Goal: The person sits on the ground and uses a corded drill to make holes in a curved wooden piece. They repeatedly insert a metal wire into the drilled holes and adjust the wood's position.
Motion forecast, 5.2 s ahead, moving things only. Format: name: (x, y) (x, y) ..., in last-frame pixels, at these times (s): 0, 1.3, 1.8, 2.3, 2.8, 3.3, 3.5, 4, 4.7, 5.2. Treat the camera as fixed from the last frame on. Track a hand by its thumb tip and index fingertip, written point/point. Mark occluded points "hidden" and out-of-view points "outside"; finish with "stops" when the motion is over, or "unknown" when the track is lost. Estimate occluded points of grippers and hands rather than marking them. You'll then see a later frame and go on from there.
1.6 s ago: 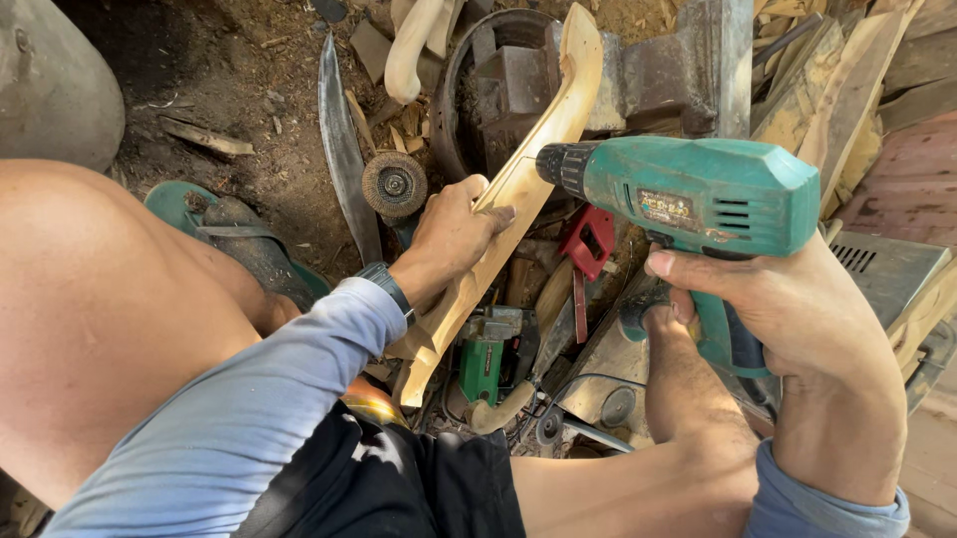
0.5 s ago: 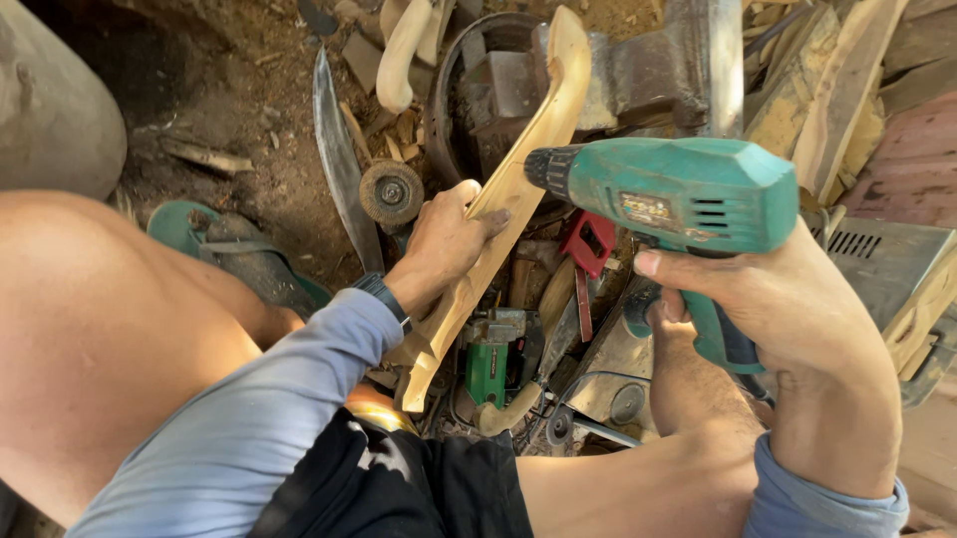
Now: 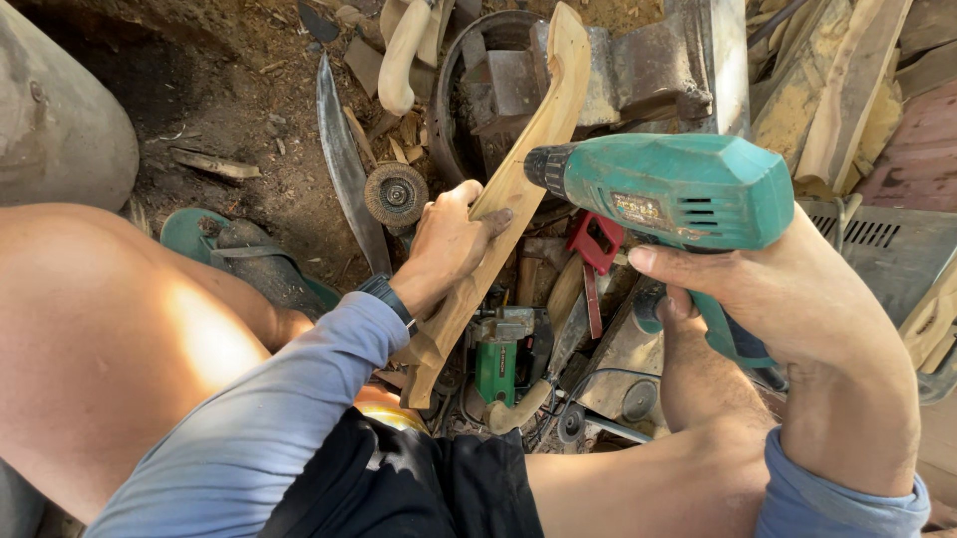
curved carved wooden sheath: (505, 202) (508, 205) (483, 162) (559, 194) (591, 89) (547, 133) (481, 161) (417, 188) (574, 137) (659, 180)
teal corded drill: (673, 191) (639, 186) (840, 130) (704, 155) (617, 117) (599, 103) (611, 63) stops
left hand: (508, 214)/(489, 213) (510, 216)/(495, 211) (489, 176)/(479, 178) (563, 199)/(550, 190) (601, 78)/(590, 83) (574, 84)/(568, 85) (522, 91)/(515, 69) (345, 140)/(343, 111) (562, 177)/(548, 167) (624, 216)/(608, 209)
right hand: (637, 253)/(638, 181) (613, 260)/(613, 222) (745, 201)/(840, 133) (676, 215)/(733, 132) (597, 175)/(629, 86) (592, 165)/(626, 68) (572, 191)/(605, 88) (525, 254)/(523, 226) (599, 250)/(596, 244) (593, 231)/(598, 227)

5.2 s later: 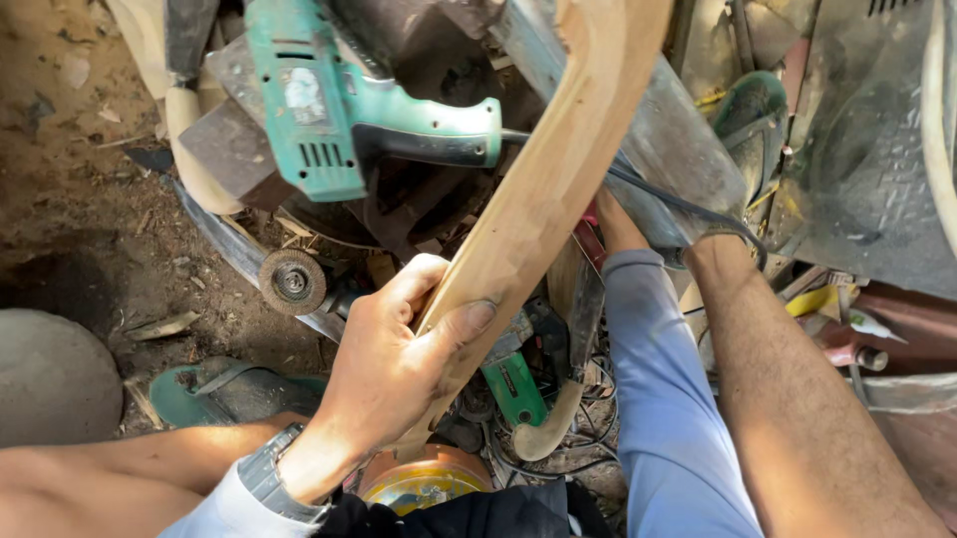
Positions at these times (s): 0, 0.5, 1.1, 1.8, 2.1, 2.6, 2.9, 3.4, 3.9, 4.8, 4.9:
curved carved wooden sheath: (526, 217) (444, 233) (246, 390) (333, 364) (356, 366) (350, 380) (341, 379) (289, 424) (278, 452) (262, 465) (252, 463)
metal wire: hidden hidden (378, 437) (377, 374) (362, 421) (382, 395) outside outside outside stops
red-handled hand saw: (588, 232) (554, 228) hidden hidden hidden hidden hidden hidden hidden hidden hidden
left hand: (486, 311)/(478, 292) (436, 305)/(419, 284) (251, 486)/(256, 402) (318, 470)/(284, 430) (318, 466)/(280, 439) (330, 487)/(287, 470) (326, 485)/(284, 474) (305, 502)/(240, 422) (287, 529)/(208, 449) outside/(193, 511) outside/(184, 517)
right hand: (604, 185)/(609, 174) (573, 187)/(578, 177) (419, 473)/(420, 448) (397, 409)/(407, 390) (382, 445)/(399, 421) (390, 417)/(405, 390) (398, 393)/(400, 403) (385, 436)/(370, 455) (379, 461)/(384, 445) (394, 479)/(390, 474) (388, 489)/(393, 470)

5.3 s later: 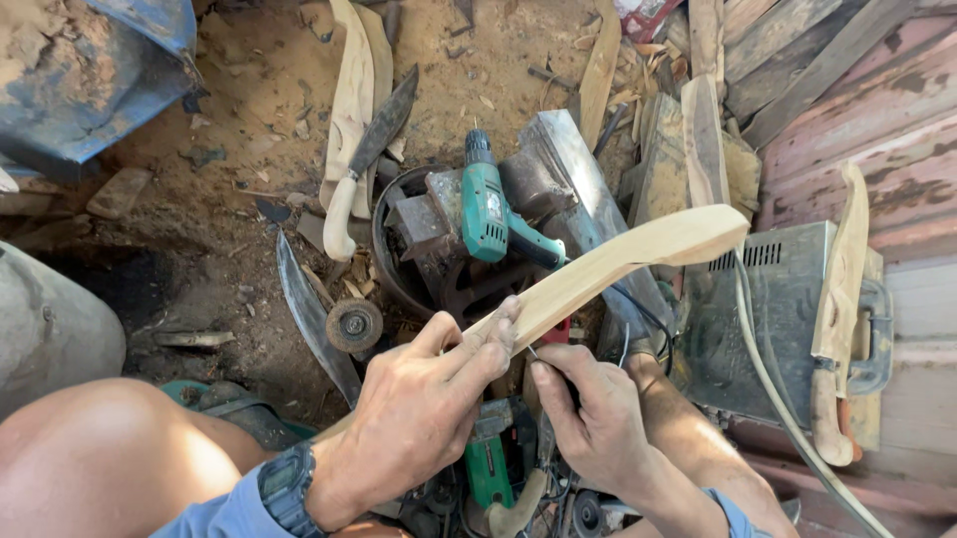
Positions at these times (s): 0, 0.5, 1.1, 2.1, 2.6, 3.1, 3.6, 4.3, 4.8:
curved carved wooden sheath: (538, 306) (537, 303) (529, 301) (385, 301) (459, 324) (444, 280) (418, 279) (411, 285) (441, 268)
metal wire: (622, 347) (569, 331) (558, 345) (565, 310) hidden hidden hidden (350, 277) hidden
green power trimmer: (487, 456) (487, 456) (487, 456) (487, 456) (487, 456) (487, 456) (491, 433) (502, 494) (502, 494)
left hand: (467, 395)/(512, 324) (466, 387)/(513, 306) (467, 390)/(509, 299) (433, 288)/(429, 289) (354, 291)/(383, 284) (296, 279)/(341, 275) (301, 270)/(345, 267) (295, 269)/(340, 264) (285, 258)/(336, 249)
right hand: (537, 363)/(536, 351) (545, 360)/(537, 351) (550, 364)/(533, 356) (465, 394)/(454, 381) (478, 427)/(474, 420) (484, 422)/(483, 412) (457, 406)/(479, 359) (505, 452)/(500, 438) (448, 399)/(447, 394)

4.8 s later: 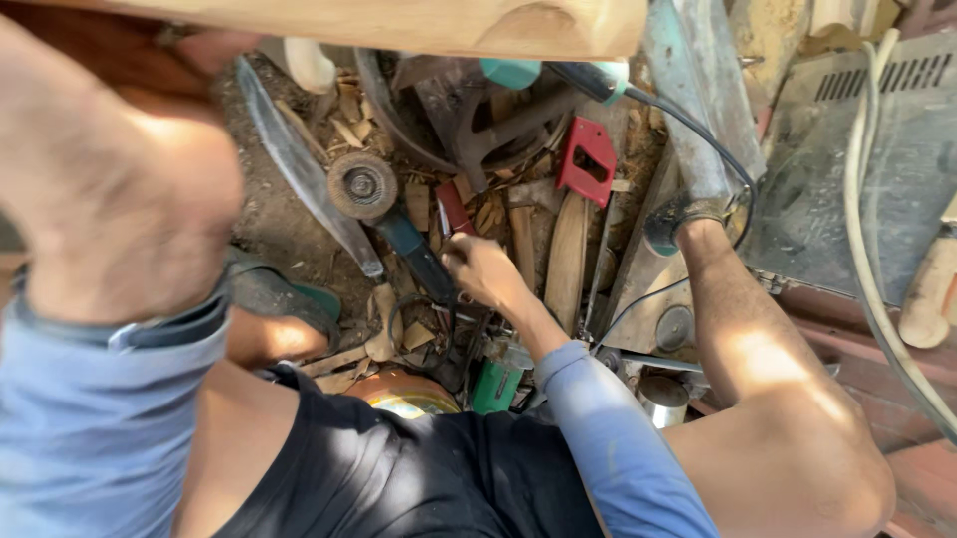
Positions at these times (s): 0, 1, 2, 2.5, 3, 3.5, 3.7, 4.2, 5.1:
curved carved wooden sheath: (389, 22) (514, 67) (526, 216) hidden hidden hidden (654, 239) (204, 264) (10, 93)
metal wire: hidden hidden (468, 199) hidden hidden hidden hidden (416, 261) (386, 161)
angle grinder with wire wheel: (396, 230) (383, 178) (549, 261) stops
left hand: outside outside (425, 204)/(458, 187) (736, 340)/(735, 336) (726, 353)/(719, 340) (663, 318)/(654, 292) (514, 281)/(507, 247) (92, 398)/(84, 352) (179, 92)/(187, 87)
right hand: (446, 257)/(446, 252) (386, 246)/(414, 216) (364, 482)/(370, 442) (516, 512)/(509, 487) outside outside outside (636, 415)/(626, 416) (396, 279)/(405, 254)

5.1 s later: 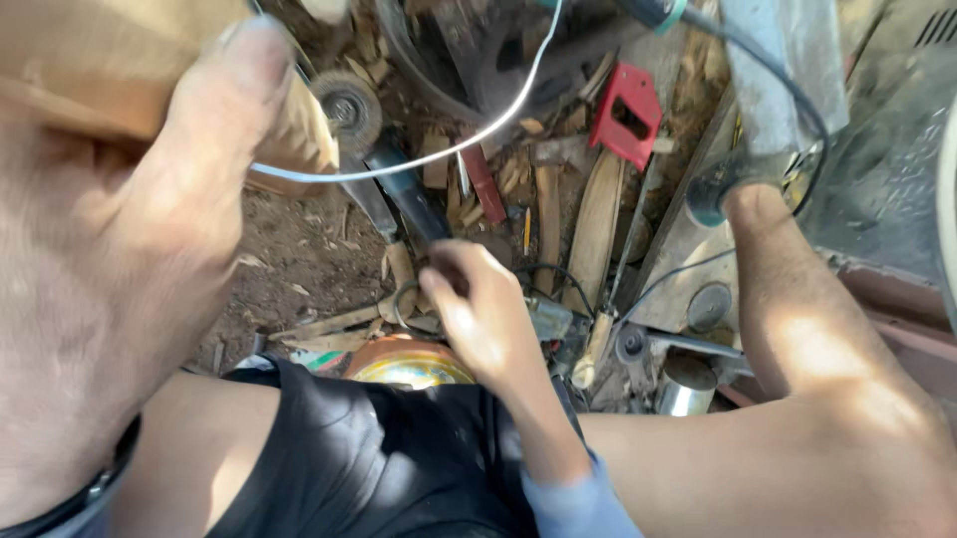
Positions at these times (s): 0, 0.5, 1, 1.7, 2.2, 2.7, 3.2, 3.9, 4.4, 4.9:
curved carved wooden sheath: (127, 67) (209, 73) (272, 77) (467, 324) (461, 282) (455, 237) (449, 191) (487, 189) (401, 9) outside
metal wire: (464, 145) hidden hidden (636, 304) (615, 277) (597, 253) (579, 231) (602, 221) (628, 199) (649, 186)
angle grinder with wire wheel: (392, 172) (404, 208) (327, 232) (370, 341) stops
green power trimmer: (549, 324) (549, 324) (549, 324) (523, 385) (558, 406) stops
flat tapered wooden piece: (595, 232) (595, 232) (595, 232) (595, 232) (595, 232) (595, 232) (589, 257) (542, 226) (573, 239) (573, 239)
right hand: (439, 277)/(448, 253) (402, 251)/(435, 211) (345, 285)/(382, 252) (513, 355)/(492, 310) (575, 385)/(570, 378) (532, 358)/(525, 338) (563, 286)/(604, 252) (522, 269)/(560, 234) (622, 173)/(637, 177) (620, 166)/(624, 177)

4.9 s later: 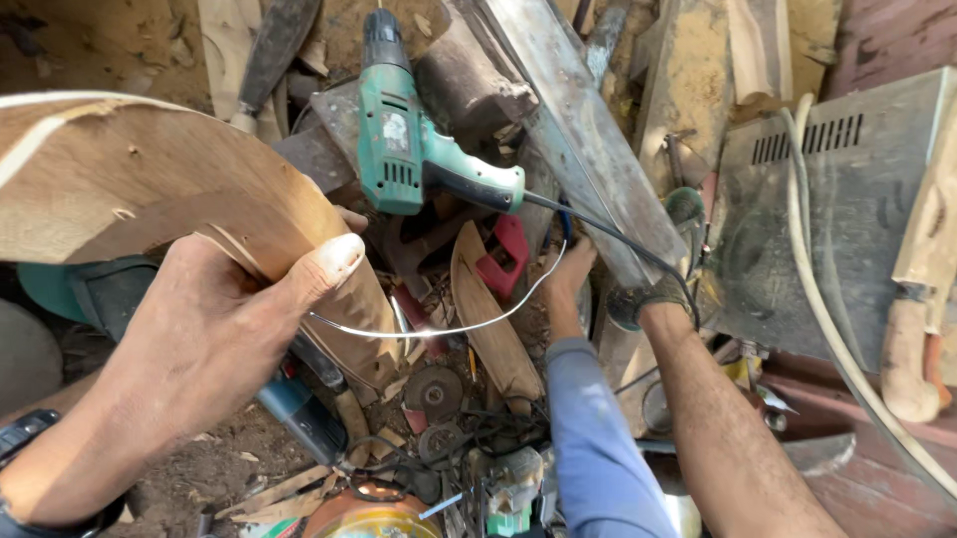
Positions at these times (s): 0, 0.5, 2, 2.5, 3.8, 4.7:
curved carved wooden sheath: (239, 202) (140, 227) outside outside outside outside
metal wire: (464, 329) (405, 324) hidden hidden hidden (264, 247)
blue-handled cutting pliers: (567, 227) (565, 259) (342, 452) (296, 438) (325, 405) (304, 426)
left hand: (353, 260)/(355, 259) (188, 239)/(251, 231) unknown
right hand: (553, 249)/(562, 256) (573, 249)/(578, 257) outside/(328, 480) (300, 488)/(327, 445) (360, 453)/(350, 436) (308, 457)/(334, 460)

